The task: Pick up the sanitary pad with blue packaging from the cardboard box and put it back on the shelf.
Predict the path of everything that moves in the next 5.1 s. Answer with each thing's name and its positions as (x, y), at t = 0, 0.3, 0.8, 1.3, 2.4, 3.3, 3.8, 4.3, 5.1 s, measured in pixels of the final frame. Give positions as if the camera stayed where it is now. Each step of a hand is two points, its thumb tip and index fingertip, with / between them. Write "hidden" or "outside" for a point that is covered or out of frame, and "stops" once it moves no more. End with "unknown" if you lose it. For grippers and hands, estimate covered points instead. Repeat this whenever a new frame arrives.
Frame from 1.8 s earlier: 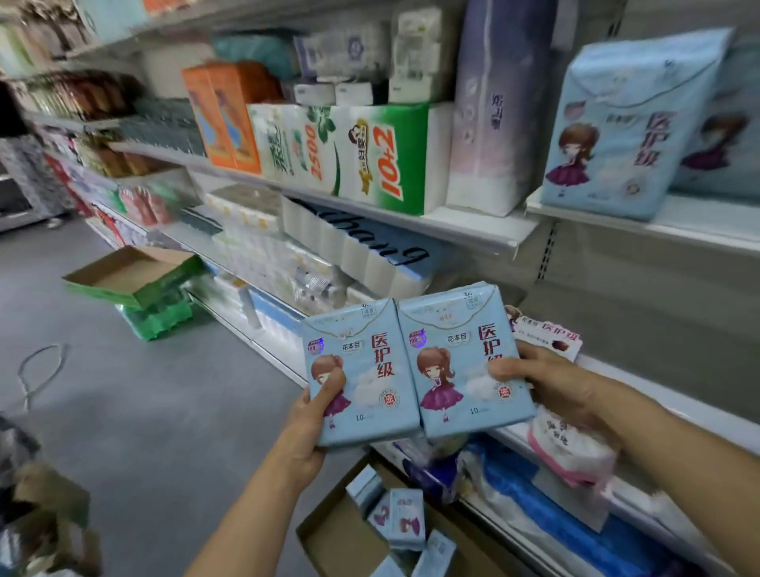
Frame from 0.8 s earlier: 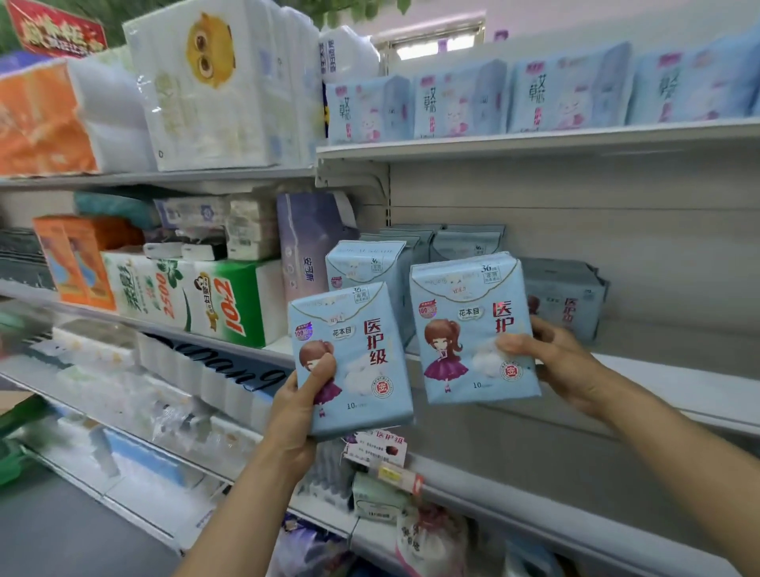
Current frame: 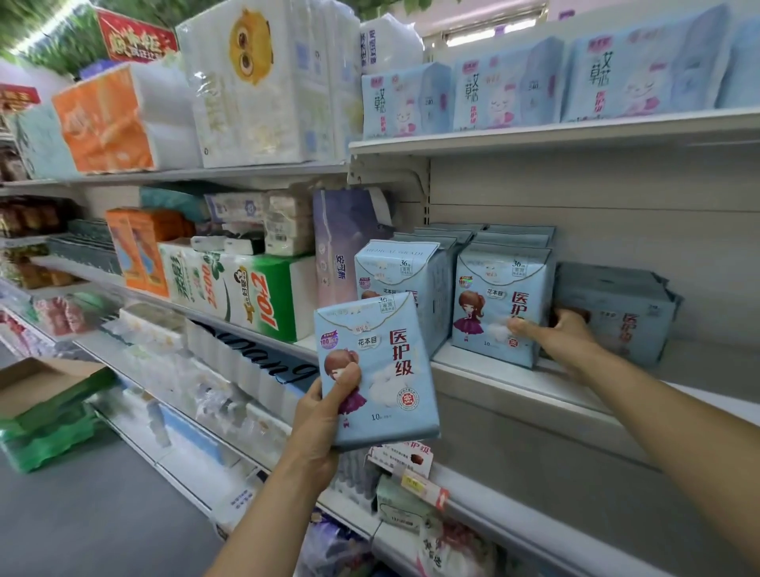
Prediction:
tall blue sanitary pad pack: (501, 303) (497, 300) (519, 300) (519, 300) hidden hidden hidden hidden hidden
tall blue sanitary pad pack: (376, 370) (378, 368) (401, 370) (469, 356) (484, 312) stops
left hand: (360, 377)/(362, 370) (361, 374)/(363, 368) (382, 379)/(384, 370) (467, 368)/(443, 348) (396, 406)/(398, 398) (268, 535)/(278, 536) outside outside outside
right hand: (507, 322)/(524, 313) (499, 321)/(517, 312) (513, 318)/(512, 327) (497, 387)/(501, 347) (504, 347)/(554, 307) (360, 522)/(359, 518) outside outside outside

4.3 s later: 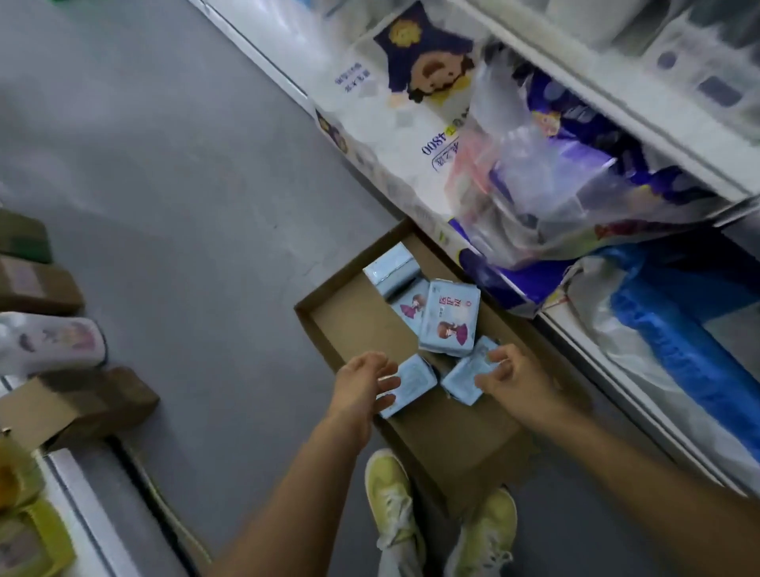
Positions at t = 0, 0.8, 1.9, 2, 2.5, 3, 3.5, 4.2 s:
blue sanitary pad pack: (408, 383) (407, 381) (360, 421) (356, 440) hidden hidden hidden hidden
blue sanitary pad pack: (450, 316) (445, 317) (470, 374) (488, 403) hidden hidden hidden hidden
left hand: (381, 359)/(388, 364) (401, 400)/(397, 353) (387, 437)/(335, 400) (379, 463)/(325, 408) unknown
right hand: (476, 379)/(486, 360) (421, 337)/(469, 302) (441, 448)/(521, 295) (451, 459)/(545, 297) unknown

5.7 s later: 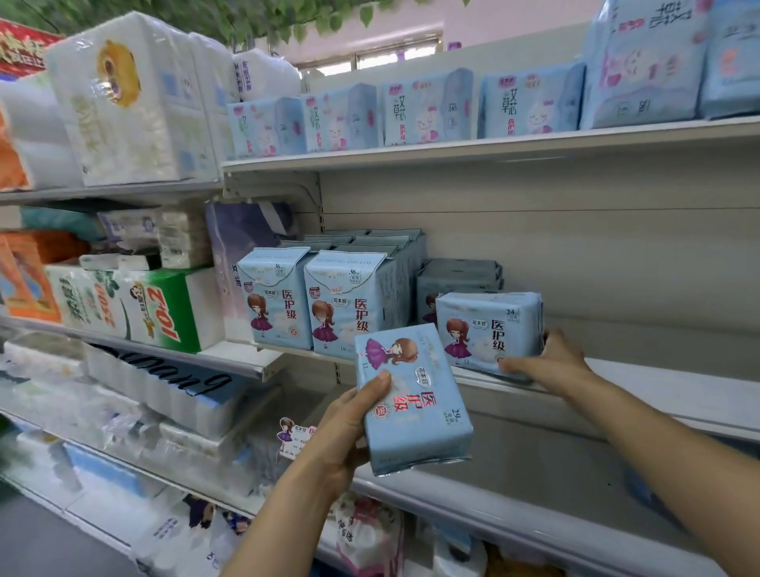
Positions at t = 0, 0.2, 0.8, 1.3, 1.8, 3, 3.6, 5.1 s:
blue sanitary pad pack: (412, 397) (419, 399) (420, 394) (435, 387) (449, 367) (431, 333) (441, 335) (441, 335)
blue sanitary pad pack: (489, 334) (474, 329) (447, 313) (453, 304) (453, 304) hidden hidden hidden
left hand: (395, 384)/(400, 392) (400, 382)/(404, 391) (394, 374)/(408, 385) (412, 380)/(410, 377) (422, 367)/(424, 371) (326, 449)/(335, 445) (212, 538)/(221, 533) outside
right hand: (498, 364)/(530, 351) (482, 345)/(510, 332) (460, 332)/(478, 311) (468, 317)/(469, 338) (461, 376)/(457, 339) (436, 334)/(441, 299) (306, 485)/(301, 474) outside

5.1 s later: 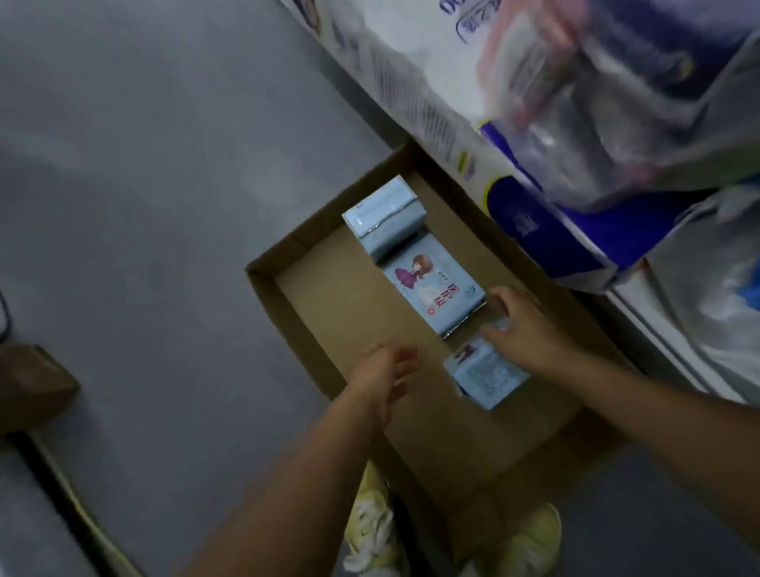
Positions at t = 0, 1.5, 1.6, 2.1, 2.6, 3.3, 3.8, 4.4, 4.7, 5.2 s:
blue sanitary pad pack: (487, 368) (498, 378) (505, 384) (602, 414) hidden hidden hidden hidden hidden hidden
blue sanitary pad pack: (432, 282) (380, 365) (378, 375) (335, 389) hidden hidden hidden hidden hidden hidden
left hand: (401, 345)/(413, 347) (390, 385)/(373, 376) (387, 398)/(360, 389) outside/(208, 479) unknown
right hand: (481, 326)/(485, 294) (495, 406)/(516, 359) (504, 406)/(514, 372) (620, 502)/(662, 366) unknown

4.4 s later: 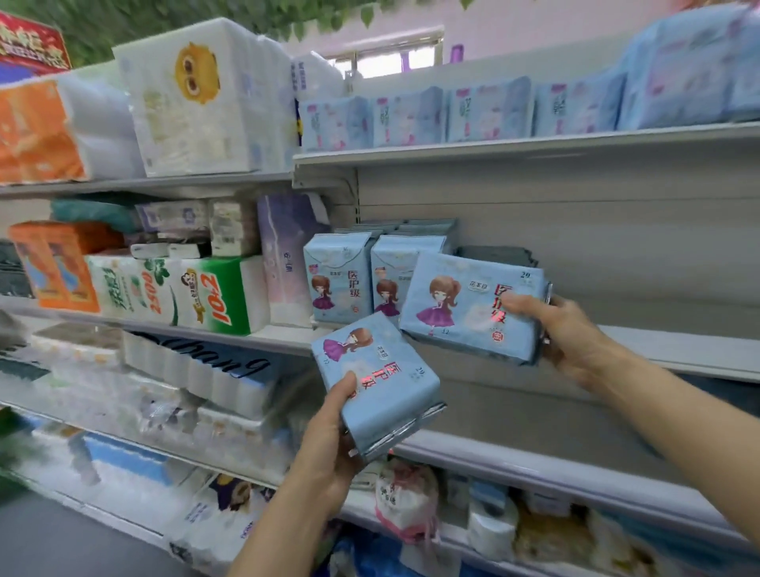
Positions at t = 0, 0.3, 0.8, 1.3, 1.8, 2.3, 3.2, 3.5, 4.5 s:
blue sanitary pad pack: (475, 306) (558, 250) (564, 229) (515, 229) (503, 233) (528, 228) hidden hidden hidden
blue sanitary pad pack: (376, 383) (474, 330) (520, 296) (498, 290) (493, 286) (505, 247) (520, 229) (507, 237) (530, 243)
left hand: (361, 378)/(375, 383) (454, 324)/(461, 334) (502, 291)/(489, 304) (470, 282)/(470, 294) (471, 275)/(464, 290) (485, 256)/(480, 250) (500, 288)/(479, 286) (494, 290)/(476, 287) (400, 376)/(406, 375)
right hand: (497, 304)/(501, 297) (587, 246)/(591, 239) (579, 229)/(592, 216) (525, 231)/(547, 208) (515, 237)/(519, 223) (546, 201)/(537, 215) (528, 235)/(545, 213) (519, 238)/(534, 203) (429, 353)/(418, 345)

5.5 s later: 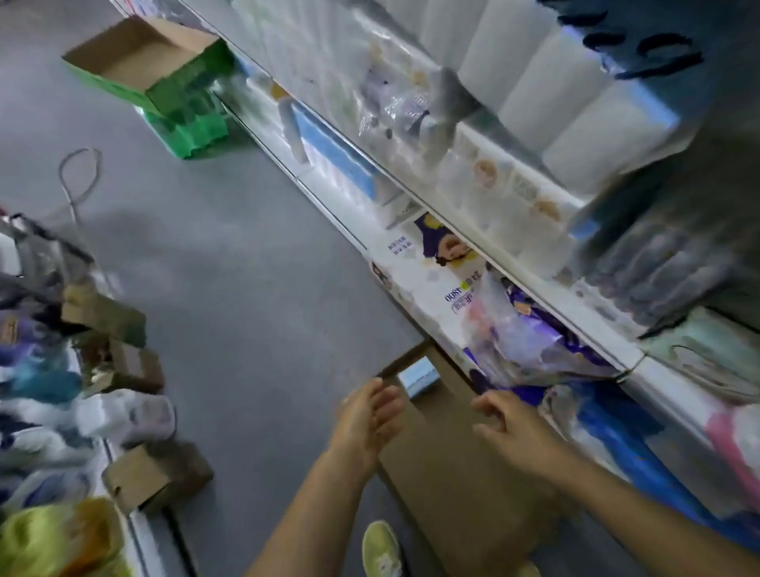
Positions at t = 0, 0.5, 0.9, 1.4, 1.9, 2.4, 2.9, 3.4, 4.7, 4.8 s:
blue sanitary pad pack: (418, 377) (418, 377) (423, 375) (435, 411) (449, 429) (548, 482) outside hidden hidden hidden
left hand: (381, 382)/(390, 386) (413, 396)/(396, 383) (424, 397)/(407, 361) (424, 412)/(414, 405) (427, 434)/(426, 418) (518, 455)/(492, 385) outside/(671, 487) unknown
right hand: (472, 431)/(470, 412) (457, 428)/(462, 406) (461, 439)/(466, 424) (472, 419)/(478, 412) (475, 417)/(481, 385) (553, 472)/(519, 395) outside unknown

